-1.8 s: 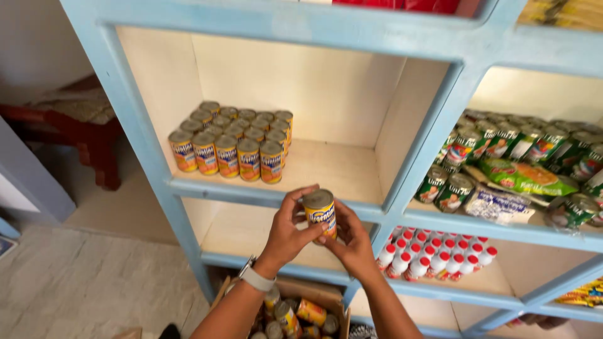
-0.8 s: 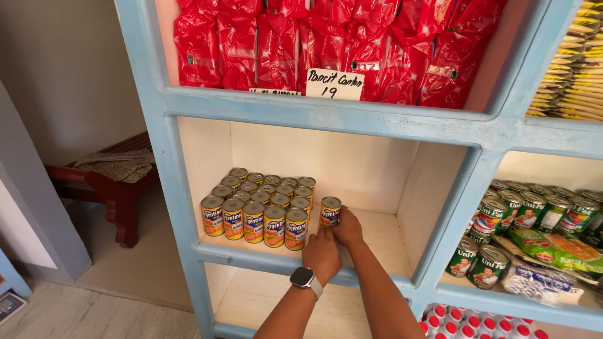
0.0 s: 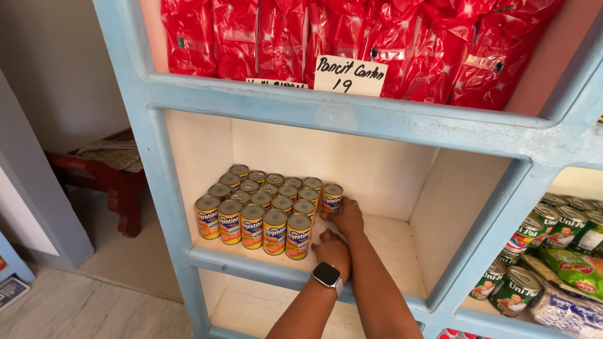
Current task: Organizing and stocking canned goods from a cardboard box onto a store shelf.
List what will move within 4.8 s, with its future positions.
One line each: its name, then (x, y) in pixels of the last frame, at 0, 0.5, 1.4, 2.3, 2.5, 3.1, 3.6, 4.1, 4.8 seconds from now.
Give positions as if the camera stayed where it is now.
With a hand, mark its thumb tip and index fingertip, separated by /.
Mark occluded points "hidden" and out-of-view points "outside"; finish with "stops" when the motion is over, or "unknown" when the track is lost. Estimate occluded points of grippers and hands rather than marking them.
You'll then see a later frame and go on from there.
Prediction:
yellow and red Argentina can: hidden hidden hidden hidden hidden outside outside (353, 301) (334, 222)
left hand: (342, 248)/(334, 237) (346, 248)/(334, 236) (354, 241)/(352, 241) outside outside outside outside (345, 328)/(342, 280) (331, 245)/(327, 234)
right hand: (324, 215)/(340, 199) (325, 211)/(334, 205) (365, 296)/(374, 293) outside outside outside outside (344, 317)/(360, 295) (330, 229)/(340, 212)

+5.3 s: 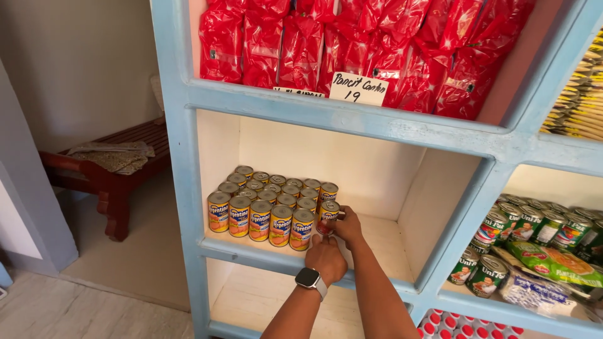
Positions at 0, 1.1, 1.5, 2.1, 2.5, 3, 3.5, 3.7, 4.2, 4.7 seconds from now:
yellow and red Argentina can: (328, 217) (328, 210) (324, 198) stops
yellow Argentina meat loaf can: outside outside outside outside outside outside outside outside (333, 246) (324, 227)
left hand: (336, 255)/(330, 243) (340, 248)/(337, 246) (345, 254)/(339, 252) outside outside outside outside outside (333, 250)/(328, 223) (322, 242)/(311, 214)
right hand: (323, 222)/(335, 208) (326, 220)/(337, 205) (345, 219)/(348, 211) outside outside outside outside outside (324, 261)/(345, 235) (318, 239)/(327, 218)

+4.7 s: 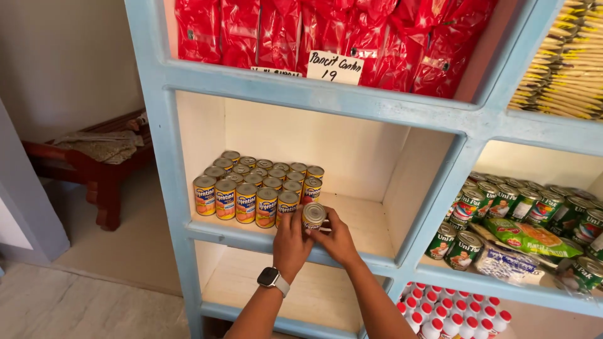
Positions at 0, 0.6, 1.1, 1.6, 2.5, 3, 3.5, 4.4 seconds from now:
yellow Argentina meat loaf can: (314, 218) (314, 207) (313, 202) (313, 199) (309, 202) stops
left hand: (312, 233)/(300, 206) (317, 232)/(312, 227) (312, 234)/(312, 222) (316, 231)/(313, 230) unknown
right hand: (308, 231)/(317, 209) (308, 215)/(319, 200) (307, 209)/(320, 196) (314, 206)/(327, 188) outside outside outside outside

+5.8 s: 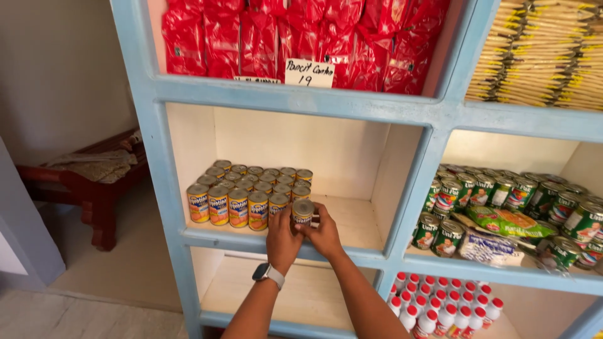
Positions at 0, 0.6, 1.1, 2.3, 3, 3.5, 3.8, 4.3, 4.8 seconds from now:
yellow and red Argentina can: hidden hidden hidden outside outside outside outside outside (334, 223)
left hand: (301, 228)/(291, 205) (304, 229)/(290, 205) (301, 230)/(288, 206) outside/(292, 331) outside outside outside outside/(299, 330) (326, 232)/(322, 213)
right hand: (296, 225)/(309, 203) (301, 229)/(310, 208) (306, 228)/(310, 211) outside outside outside outside outside/(310, 334) (329, 233)/(338, 212)

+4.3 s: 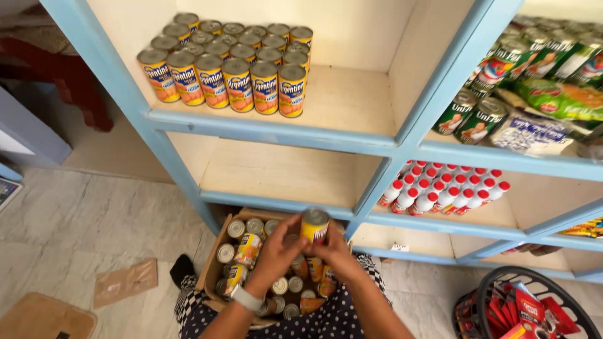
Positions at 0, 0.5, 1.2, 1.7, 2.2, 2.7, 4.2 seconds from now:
yellow and red Argentina can: (314, 230) (341, 103) (333, 104) (326, 90) (326, 79) (327, 71) (324, 60)
left hand: (304, 238)/(299, 216) (331, 115)/(327, 91) (326, 93)/(330, 90) (318, 78)/(316, 80) (320, 67)/(315, 71) (321, 64)/(317, 66) (301, 168)/(318, 152)
right hand: (308, 246)/(311, 219) (334, 116)/(348, 88) (337, 112)/(344, 85) (327, 98)/(336, 73) (326, 82)/(333, 62) (327, 73)/(332, 56) (337, 129)/(333, 120)

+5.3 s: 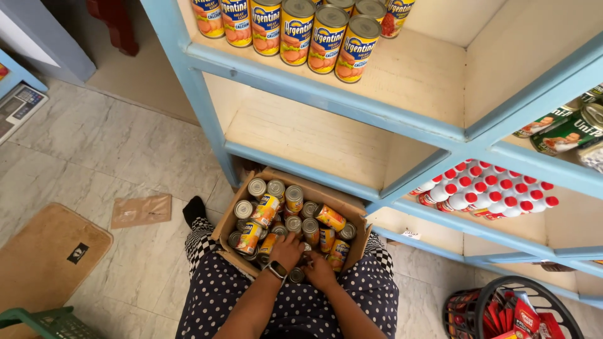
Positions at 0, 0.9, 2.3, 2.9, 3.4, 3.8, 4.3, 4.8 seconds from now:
yellow and red Argentina can: (303, 252) (314, 234) (397, 67) (400, 46) (401, 28) (402, 24) (395, 18) (389, 22)
left hand: (298, 251)/(299, 245) (322, 239)/(315, 212) (392, 64)/(401, 56) (394, 43)/(387, 41) (401, 20)/(396, 19) (404, 9)/(397, 11) (392, 2)/outside (285, 215)/(290, 209)
right hand: (302, 268)/(304, 252) (310, 252)/(323, 224) (398, 77)/(413, 45) (400, 53)/(413, 29) (411, 26)/(414, 12) (411, 19)/(415, 6) (403, 27)/outside (409, 14)/outside

